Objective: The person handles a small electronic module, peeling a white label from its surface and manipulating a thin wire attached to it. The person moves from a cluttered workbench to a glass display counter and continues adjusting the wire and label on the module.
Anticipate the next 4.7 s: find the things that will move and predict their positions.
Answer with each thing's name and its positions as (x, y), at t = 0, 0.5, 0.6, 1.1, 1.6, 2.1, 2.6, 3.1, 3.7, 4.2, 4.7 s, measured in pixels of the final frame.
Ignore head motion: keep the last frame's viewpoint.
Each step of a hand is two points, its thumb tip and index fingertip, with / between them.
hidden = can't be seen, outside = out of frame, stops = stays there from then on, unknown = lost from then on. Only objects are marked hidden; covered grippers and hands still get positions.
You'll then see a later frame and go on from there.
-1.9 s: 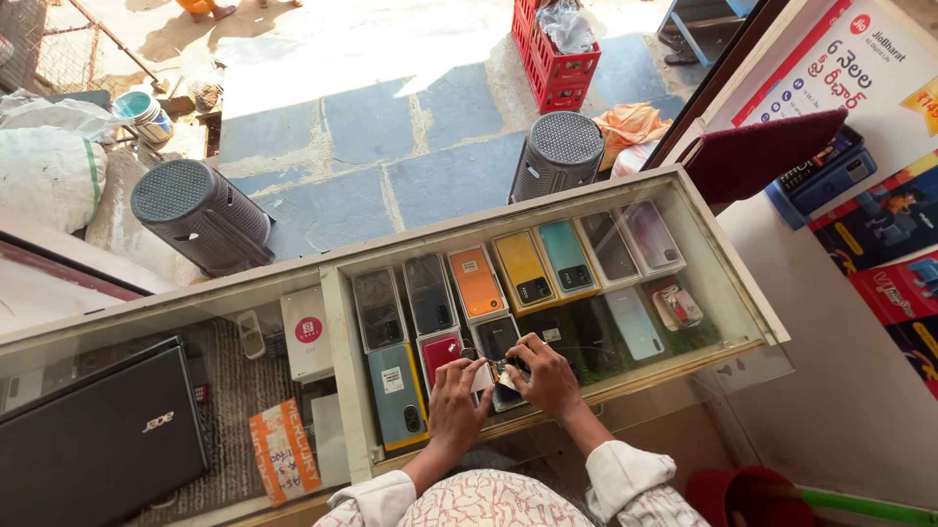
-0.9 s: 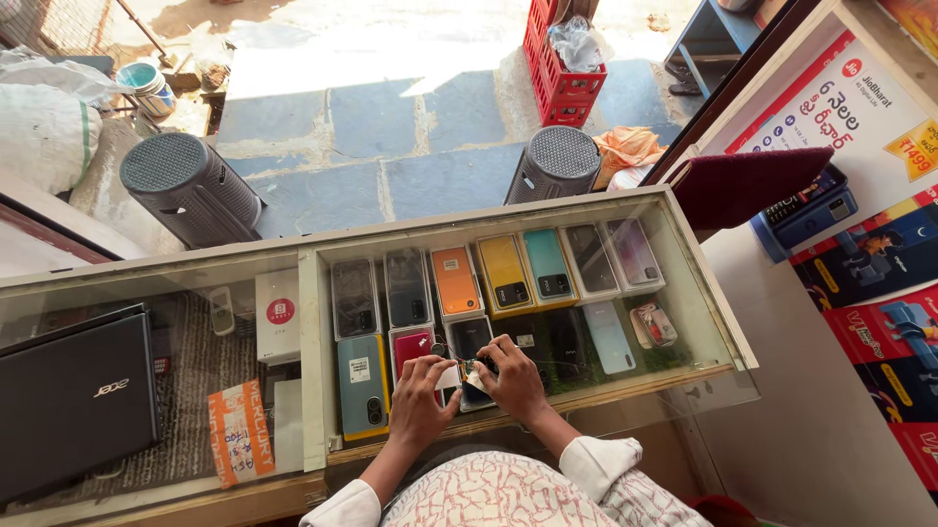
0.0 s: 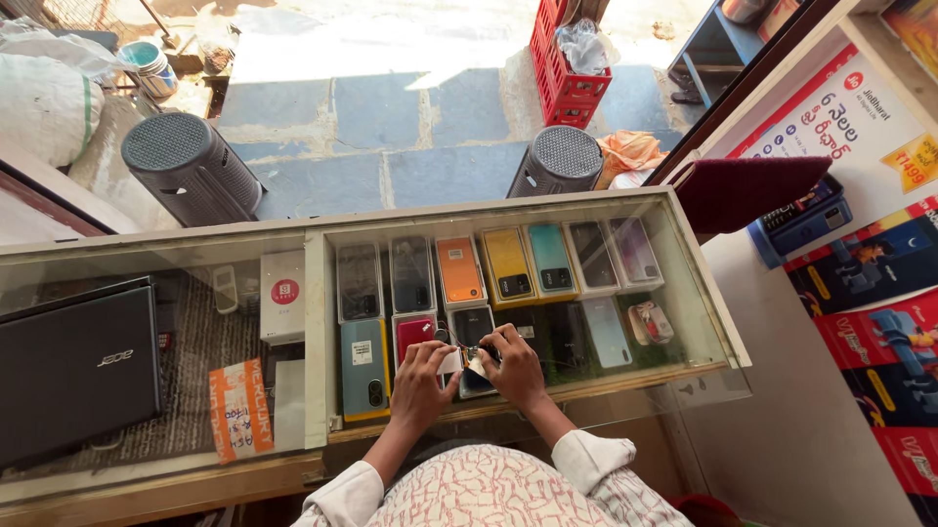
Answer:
right hand: (483, 354)/(487, 346) (481, 351)/(486, 344) (481, 352)/(486, 345) (481, 351)/(486, 345) (482, 351)/(486, 345) (481, 351)/(486, 345) (482, 352)/(486, 344) (481, 351)/(486, 345) (482, 352)/(486, 345) (510, 383)/(524, 301) (457, 355)/(468, 308)

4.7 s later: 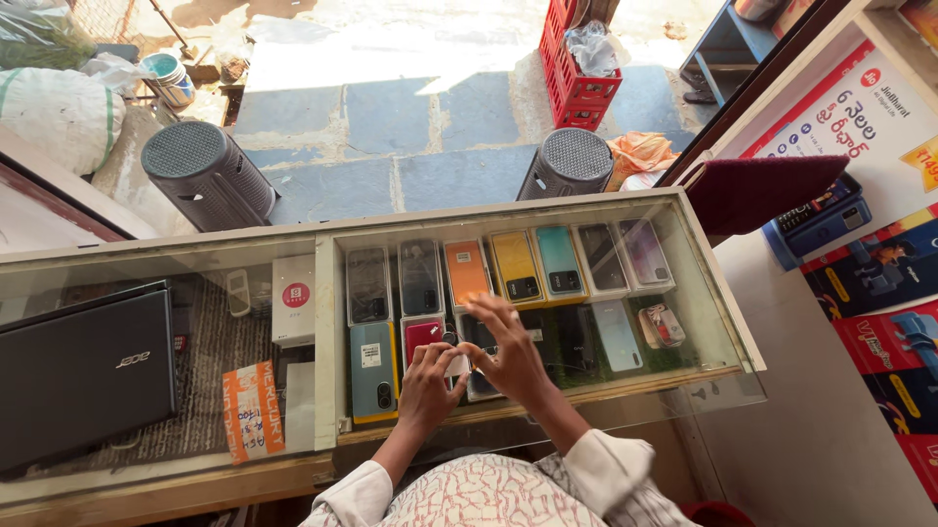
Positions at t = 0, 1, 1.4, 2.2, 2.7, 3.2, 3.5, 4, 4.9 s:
right hand: (462, 356)/(474, 310) (491, 358)/(504, 329) (491, 359)/(497, 343) stops

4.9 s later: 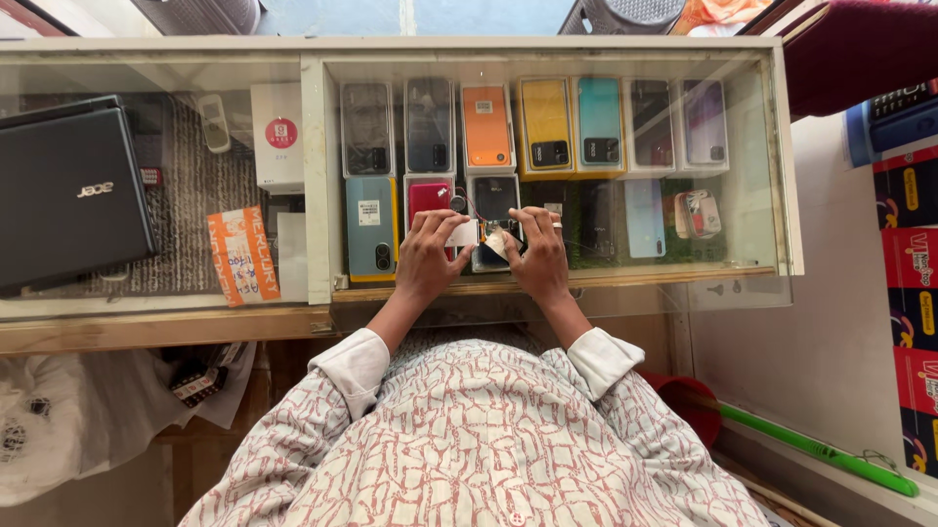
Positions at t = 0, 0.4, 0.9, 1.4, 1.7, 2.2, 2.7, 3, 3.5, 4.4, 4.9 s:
left hand: (471, 247)/(464, 218) (472, 246)/(463, 219) (472, 246)/(463, 219) (473, 247)/(463, 218) (472, 247)/(463, 221) (471, 247)/(462, 222) (471, 245)/(464, 220) (471, 246)/(465, 219) (475, 250)/(485, 222) stops
right hand: (508, 236)/(514, 211) (502, 243)/(514, 223) (495, 246)/(507, 227) (494, 251)/(505, 228) (496, 251)/(505, 227) (496, 252)/(510, 226) (494, 252)/(509, 223) (496, 246)/(502, 224) (508, 242)/(520, 226) (512, 247)/(516, 236) (508, 248)/(510, 237)

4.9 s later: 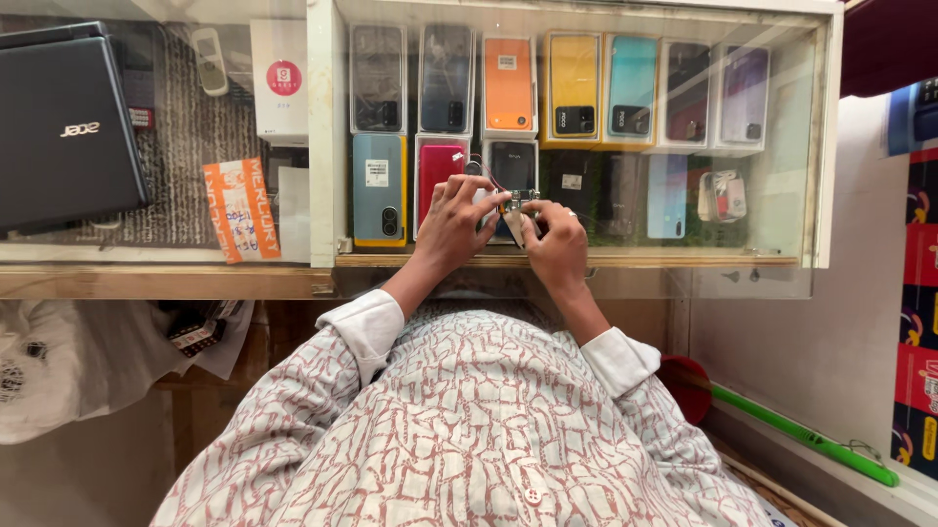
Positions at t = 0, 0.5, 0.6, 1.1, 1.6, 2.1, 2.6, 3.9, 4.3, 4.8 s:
right hand: (525, 218)/(528, 207) (524, 226)/(529, 215) (524, 227)/(528, 216) (535, 211)/(530, 203) (532, 215)/(529, 200) (534, 211)/(534, 201) (530, 214)/(529, 200) (529, 212)/(533, 200) (536, 220)/(539, 211) (540, 226)/(545, 221)

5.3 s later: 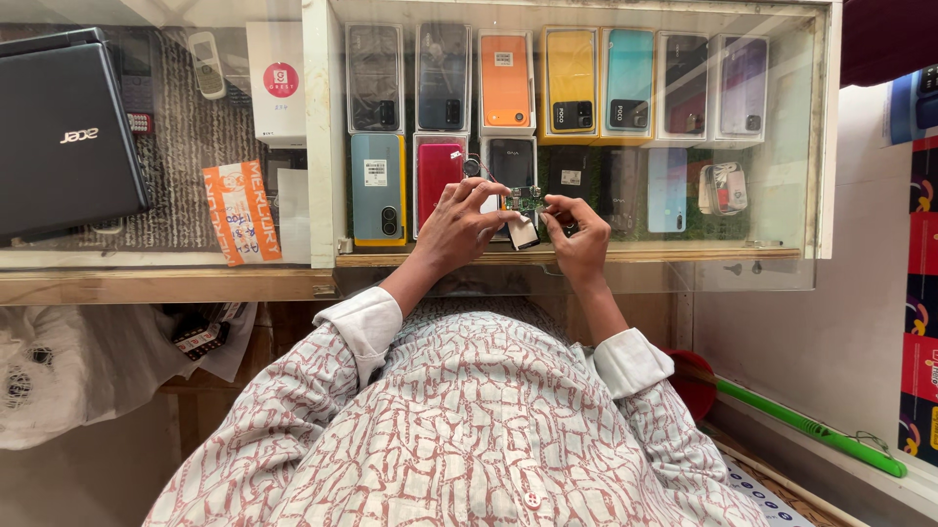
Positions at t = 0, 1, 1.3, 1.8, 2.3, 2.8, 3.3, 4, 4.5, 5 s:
right hand: (544, 213)/(546, 202) (547, 198)/(545, 193) (536, 202)/(534, 198) (530, 198)/(530, 193) (531, 202)/(529, 188) (531, 205)/(529, 195) (534, 203)/(532, 198) (538, 215)/(527, 203) (541, 213)/(535, 203) (538, 220)/(531, 205)

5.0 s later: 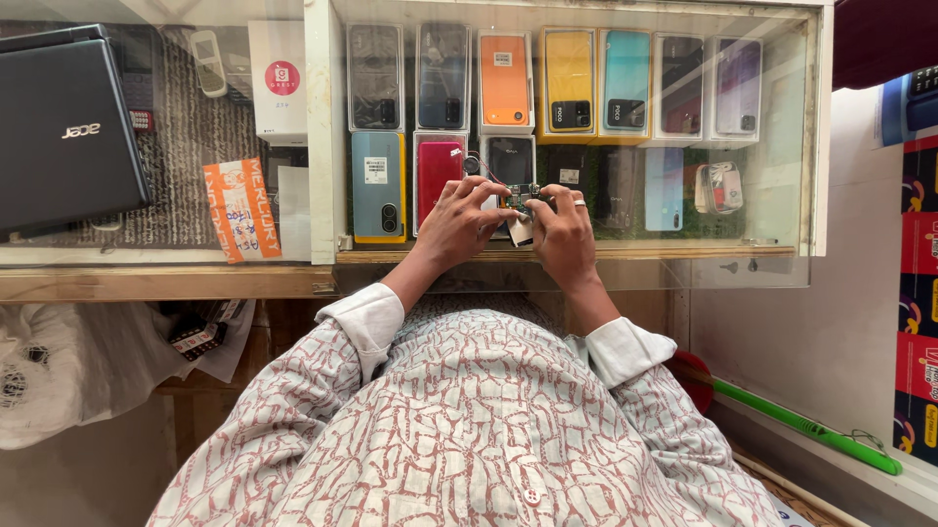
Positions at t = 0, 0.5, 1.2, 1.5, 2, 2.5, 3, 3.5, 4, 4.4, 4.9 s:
left hand: (497, 224)/(517, 216) (496, 225)/(518, 215) (499, 224)/(520, 211) (498, 223)/(519, 210) (499, 223)/(517, 195) (500, 224)/(515, 197) (498, 223)/(518, 211) stops
right hand: (537, 217)/(530, 202) (544, 210)/(542, 203) (535, 213)/(530, 202) (528, 217)/(530, 205) (530, 206)/(533, 204) (529, 201)/(535, 203) (529, 199)/(539, 204) (524, 198)/(542, 206) (531, 193)/(544, 201) stops

